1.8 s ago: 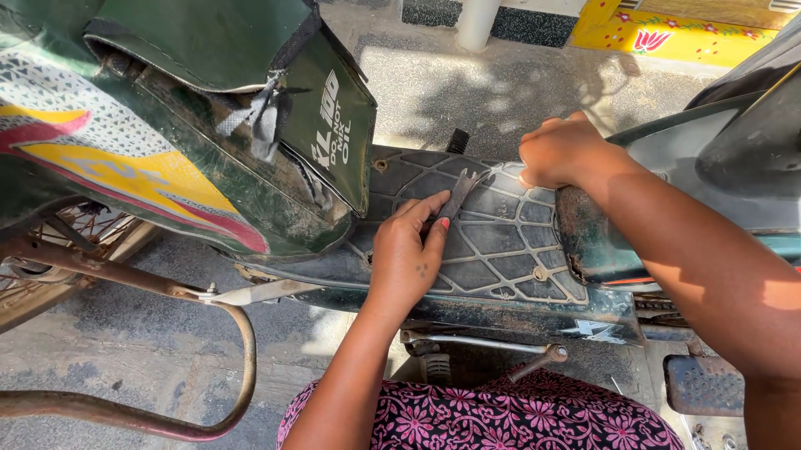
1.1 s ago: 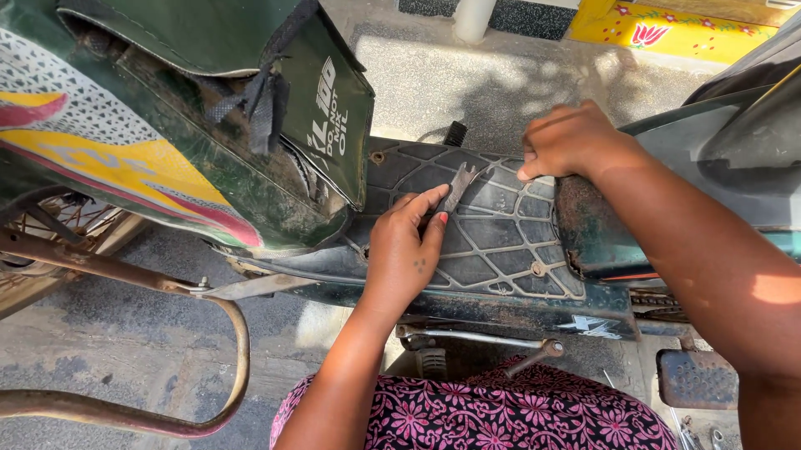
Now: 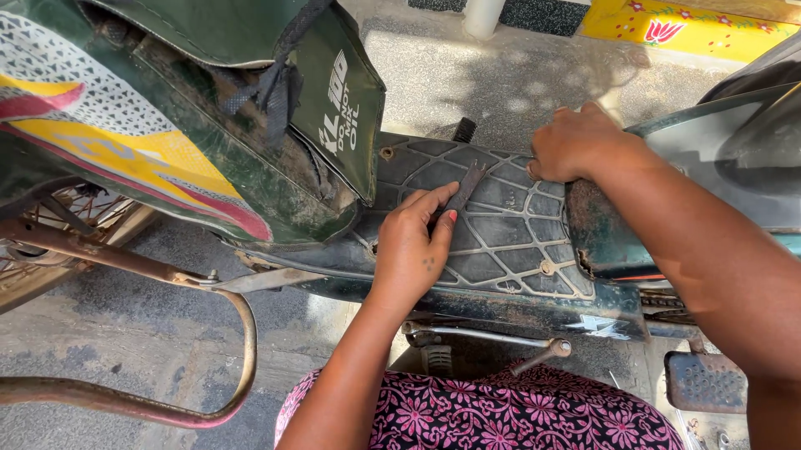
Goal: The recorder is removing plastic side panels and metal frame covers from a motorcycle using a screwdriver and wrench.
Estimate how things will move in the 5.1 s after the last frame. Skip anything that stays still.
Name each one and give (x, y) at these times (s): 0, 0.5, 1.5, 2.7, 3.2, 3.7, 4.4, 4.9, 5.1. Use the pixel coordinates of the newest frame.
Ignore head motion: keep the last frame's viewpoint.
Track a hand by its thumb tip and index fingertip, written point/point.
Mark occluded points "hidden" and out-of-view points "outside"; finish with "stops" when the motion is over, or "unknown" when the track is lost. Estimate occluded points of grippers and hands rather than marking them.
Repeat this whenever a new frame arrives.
right hand: (530, 176)/(549, 161) (533, 182)/(545, 160) (538, 175)/(548, 157) (530, 177)/(552, 162) (545, 156)/(539, 152) (557, 155)/(539, 155) (527, 169)/(554, 159) (550, 159)/(552, 148) (553, 153)/(551, 147)

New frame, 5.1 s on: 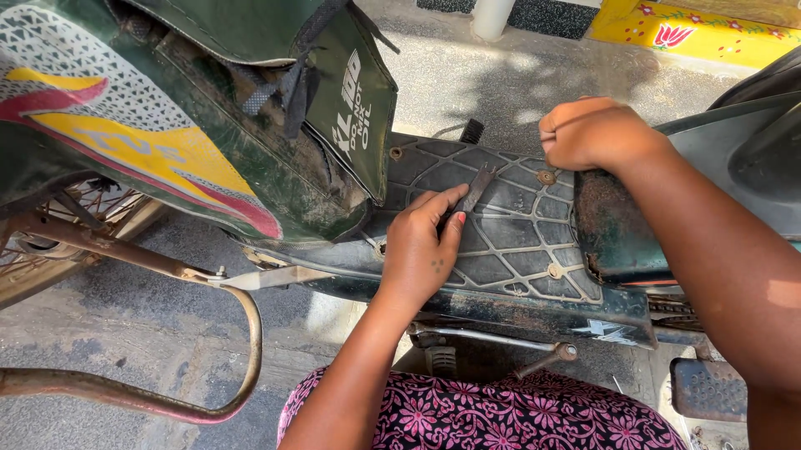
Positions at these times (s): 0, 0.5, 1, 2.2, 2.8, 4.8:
flat open-end wrench: (473, 195) (473, 195) (468, 186) (472, 194) (488, 197) (506, 213)
small rusty bolt: (547, 177) (544, 182) (547, 177) (493, 231) (498, 232) hidden
left hand: (462, 216)/(465, 187) (460, 215)/(465, 188) (463, 213)/(474, 199) (486, 220)/(480, 215) (487, 233)/(486, 225) (504, 250)/(516, 232)
right hand: (560, 156)/(557, 150) (544, 186)/(554, 166) (519, 198)/(543, 189) (494, 252)/(498, 244) (491, 253)/(509, 223) unknown

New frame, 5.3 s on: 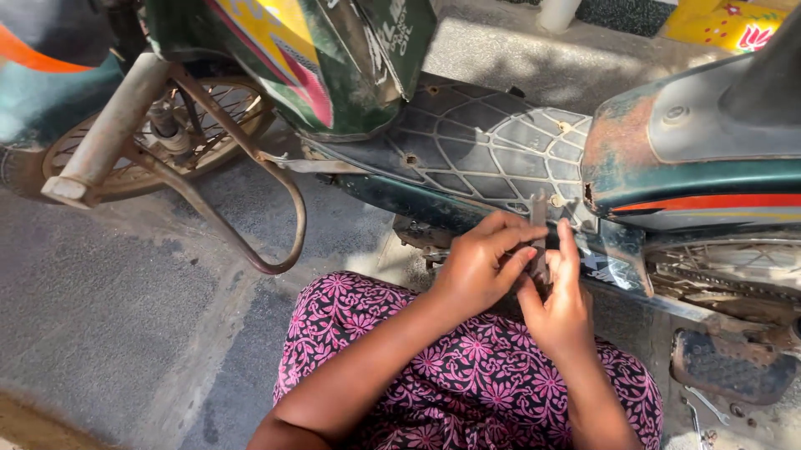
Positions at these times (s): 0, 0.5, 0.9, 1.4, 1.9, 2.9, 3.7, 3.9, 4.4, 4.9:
flat open-end wrench: (538, 238) (571, 249) (593, 265) (617, 299) (605, 272) (581, 215) (548, 221) (545, 220) (539, 213) (525, 205)
left hand: (532, 253)/(544, 228) (462, 207)/(470, 183) (469, 197)/(478, 177) (473, 182)/(476, 163) (453, 183)/(468, 166) (407, 185)/(425, 154) (389, 166)/(395, 143) (389, 165)/(396, 138) (382, 155)/(395, 134) (381, 167)/(386, 145)
right hand: (521, 276)/(571, 223) (563, 279)/(584, 248) (581, 286)/(604, 261) (601, 291)/(613, 300) (550, 241)/(557, 206) (559, 244)/(557, 211) (567, 227)/(571, 200) (567, 228)/(569, 199) (556, 224)/(564, 200) (544, 218)/(548, 193)

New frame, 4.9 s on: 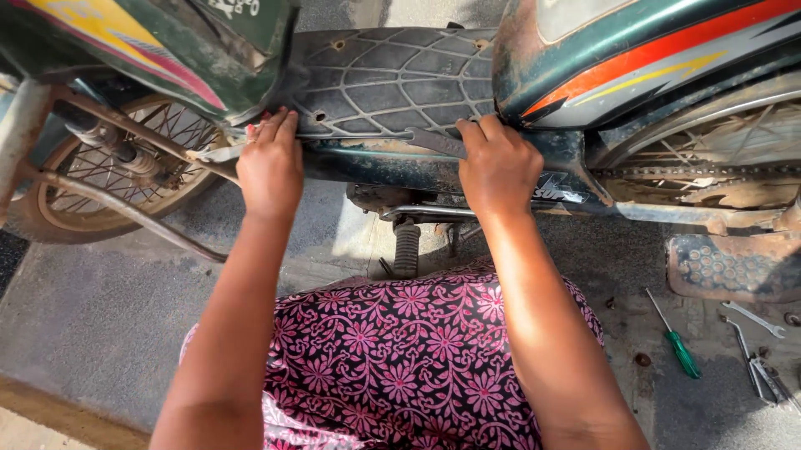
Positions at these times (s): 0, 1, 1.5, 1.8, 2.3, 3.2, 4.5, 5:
flat open-end wrench: (442, 144) (463, 147) (469, 153) (468, 145) (460, 154) (552, 153) (535, 184) (659, 316)
ribbed black rubber footboard mat: (394, 85) (382, 87) (377, 84) (377, 81) (392, 87) (364, 86) (384, 67) (348, 70)
left hand: (292, 137)/(291, 113) (206, 123)/(209, 103) (209, 123)/(191, 101) (216, 125)/(204, 109) (259, 119)/(243, 112) (344, 138)/(353, 111) (342, 111)/(348, 82) (340, 116)/(340, 85)
right hand: (468, 154)/(461, 124) (480, 150)/(470, 134) (483, 149)/(470, 135) (482, 141)/(469, 127) (480, 158)/(466, 133) (530, 148)/(531, 145) (526, 135)/(534, 152) (634, 323)/(654, 336)

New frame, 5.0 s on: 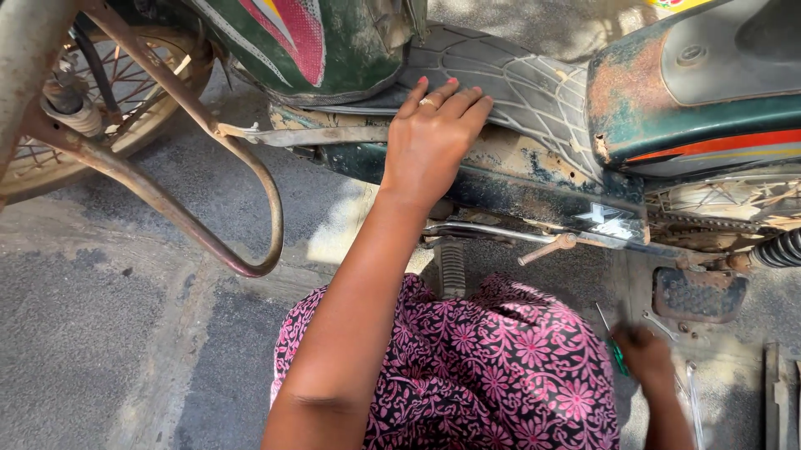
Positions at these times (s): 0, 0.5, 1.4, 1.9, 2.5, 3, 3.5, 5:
ribbed black rubber footboard mat: (498, 81) (517, 106) (525, 72) (523, 69) (511, 63) (515, 43) (503, 45) (526, 38)
left hand: (467, 125)/(482, 95) (482, 160)/(451, 168) (470, 87)/(490, 121) (473, 79)/(496, 108) (467, 87)/(487, 115) (467, 58)/(488, 75) (529, 63)/(539, 96) (523, 55)/(531, 81)

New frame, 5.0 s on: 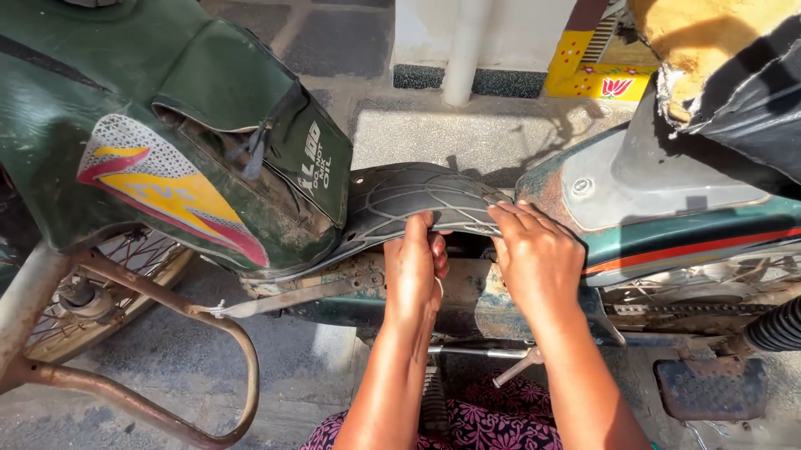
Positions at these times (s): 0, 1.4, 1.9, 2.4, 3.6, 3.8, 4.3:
ribbed black rubber footboard mat: (423, 200) (434, 226) (447, 215) (436, 211) (436, 198) (443, 196) (441, 182)
left hand: (425, 211)/(436, 231) (404, 262)/(423, 290) (391, 243)/(413, 267) (347, 272)/(378, 285) (236, 258)/(225, 259) (244, 263)/(233, 260) (250, 262)/(247, 277)
right hand: (492, 232)/(486, 205) (516, 275)/(504, 251) (531, 249)/(517, 223) (532, 234)/(512, 211) (533, 226)/(524, 207) (533, 215)/(523, 196) (519, 186)/(516, 176)

